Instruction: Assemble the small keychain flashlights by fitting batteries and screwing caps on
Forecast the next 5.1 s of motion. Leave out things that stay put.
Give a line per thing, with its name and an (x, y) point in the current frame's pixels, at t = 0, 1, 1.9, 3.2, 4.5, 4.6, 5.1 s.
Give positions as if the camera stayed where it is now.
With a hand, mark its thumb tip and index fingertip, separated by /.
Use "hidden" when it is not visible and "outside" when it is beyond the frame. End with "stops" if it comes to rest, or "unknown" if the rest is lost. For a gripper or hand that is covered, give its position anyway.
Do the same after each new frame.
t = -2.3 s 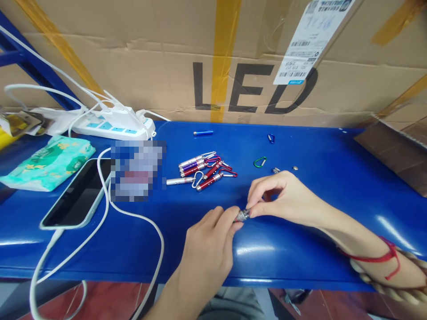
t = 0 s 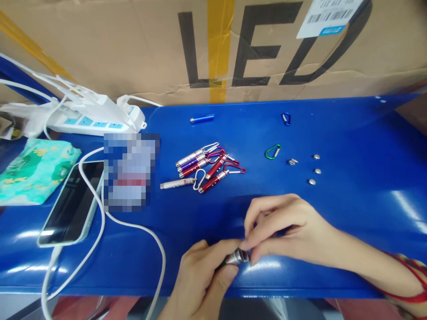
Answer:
green flashlight body: (233, 258) (240, 213) (252, 196) (269, 173) (282, 187) (281, 184) (277, 182)
silver button battery: (244, 255) (247, 212) (258, 195) (275, 168) (290, 186) (289, 183) hidden
left hand: (228, 263)/(247, 241) (234, 218)/(245, 220) (241, 205)/(249, 205) (264, 174)/(268, 177) (279, 185)/(280, 192) (281, 182)/(280, 190) (276, 182)/(280, 186)
right hand: (250, 261)/(239, 255) (249, 211)/(248, 214) (255, 193)/(260, 193) (272, 171)/(273, 175) (287, 185)/(295, 199) (287, 184)/(294, 199) (284, 180)/(289, 195)

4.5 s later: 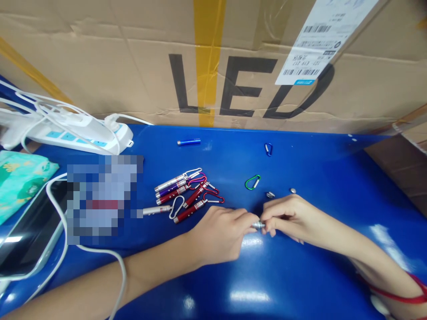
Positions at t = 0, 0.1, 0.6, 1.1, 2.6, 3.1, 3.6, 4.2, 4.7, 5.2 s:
green flashlight body: (255, 225) (254, 222) (252, 217) (247, 209) (245, 211) (246, 211) (244, 209) (243, 199) (242, 203) (241, 208)
left hand: (252, 223)/(254, 228) (253, 221)/(254, 226) (251, 217)/(255, 221) (251, 210)/(256, 211) (252, 212)/(258, 213) (252, 215)/(257, 212) (253, 209)/(256, 208) (250, 201)/(251, 206) (250, 204)/(248, 206) (252, 207)/(246, 215)
right hand: (258, 225)/(266, 239) (258, 224)/(265, 238) (256, 220)/(261, 233) (272, 186)/(289, 201) (279, 197)/(264, 199) (274, 205)/(260, 199) (271, 207)/(258, 201) (268, 208)/(260, 196) (257, 210)/(248, 191) (261, 208)/(250, 199)

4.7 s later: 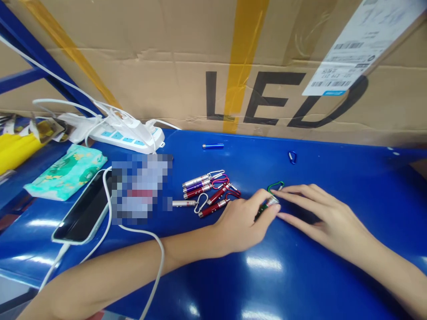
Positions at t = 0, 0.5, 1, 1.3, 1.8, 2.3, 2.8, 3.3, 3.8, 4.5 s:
green flashlight body: (267, 205) (266, 209) (266, 210) (266, 211) (267, 210) (270, 206) (273, 206) (277, 207) (288, 227) (286, 227)
silver button battery: hidden hidden hidden hidden hidden hidden (294, 202) (287, 207) (295, 228) (290, 227)
left hand: (276, 206)/(273, 209) (279, 208)/(271, 217) (278, 209)/(270, 219) (278, 211)/(272, 217) (277, 211)/(273, 216) (277, 209)/(281, 209) (280, 213)/(281, 207) (273, 208)/(279, 213) (287, 225)/(284, 231) (284, 225)/(277, 228)
right hand: (282, 214)/(273, 195) (287, 212)/(274, 202) (288, 215)/(276, 210) (288, 220)/(276, 208) (288, 215)/(280, 208) (300, 209)/(294, 207) (301, 206)/(301, 209) (292, 209)/(290, 209) (290, 231)/(299, 232) (289, 231)/(304, 256)

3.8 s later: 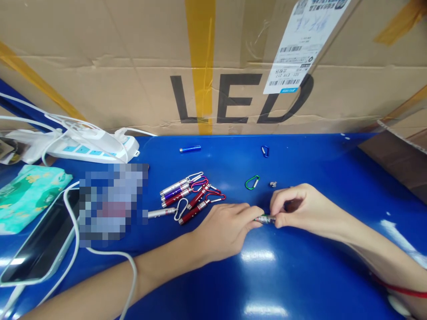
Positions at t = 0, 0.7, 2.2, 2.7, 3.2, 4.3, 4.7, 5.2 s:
green flashlight body: (262, 219) (261, 219) (256, 207) (256, 206) (256, 207) (255, 204) (254, 206) (250, 210)
silver button battery: (272, 219) (267, 219) hidden hidden (267, 202) (267, 200) (264, 207) (261, 211)
left hand: (260, 217)/(260, 223) (258, 218)/(255, 222) (254, 212)/(262, 199) (254, 213)/(263, 199) (255, 213)/(259, 199) (256, 210)/(261, 196) (257, 211)/(261, 200) (252, 214)/(256, 208)
right hand: (264, 223)/(273, 222) (261, 223)/(278, 245) unknown

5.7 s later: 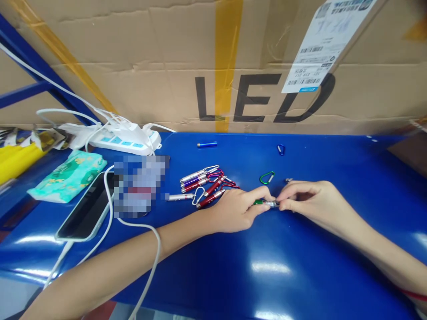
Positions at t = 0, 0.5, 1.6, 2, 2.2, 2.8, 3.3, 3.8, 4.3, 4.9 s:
green flashlight body: (266, 204) (266, 205) (266, 204) (268, 204) (267, 203) (268, 200) (272, 210) (272, 210) (274, 214) (270, 208)
silver button battery: (278, 204) (276, 205) (276, 204) (277, 202) (277, 201) (279, 198) (281, 209) (281, 209) (279, 213) (277, 207)
left hand: (267, 206)/(270, 206) (267, 207)/(270, 204) (260, 206)/(272, 202) (266, 202)/(274, 202) (263, 203)/(272, 201) (266, 201)/(273, 202) (272, 209)/(273, 213) (274, 210)/(273, 214) (276, 211)/(271, 215) (272, 206)/(270, 210)
right hand: (272, 202)/(279, 205) (269, 205)/(275, 207) (273, 205)/(279, 209) (271, 206)/(289, 213) (269, 203)/(281, 211) (278, 197)/(280, 198) (280, 207)/(281, 214) (279, 204)/(281, 214) (274, 212)/(292, 227) (269, 207)/(291, 219)

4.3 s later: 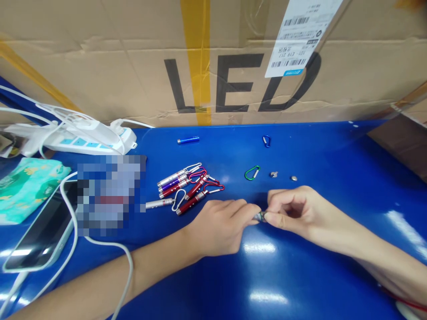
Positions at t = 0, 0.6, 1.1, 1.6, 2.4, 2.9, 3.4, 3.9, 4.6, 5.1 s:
green flashlight body: (258, 217) (254, 209) (253, 204) (253, 201) (251, 199) (248, 204) (249, 207) (249, 205) (253, 212) (249, 205)
silver button battery: (264, 216) (261, 208) (261, 202) (261, 200) (259, 199) (258, 205) (257, 207) stops
left hand: (259, 216)/(255, 217) (255, 209)/(255, 211) (256, 206)/(257, 200) (249, 202)/(255, 198) (248, 199)/(255, 199) (247, 205)/(252, 209) (250, 205)/(252, 210) (250, 203)/(255, 205) (255, 209)/(255, 211) (246, 203)/(250, 208)
right hand: (257, 217)/(277, 229) (252, 211)/(276, 220) (260, 200)/(274, 218) (263, 203)/(261, 196) (271, 195)/(264, 198) (264, 200)/(263, 209) (256, 203)/(259, 211) (257, 202)/(262, 213) (254, 211)/(265, 221) (252, 203)/(258, 211)

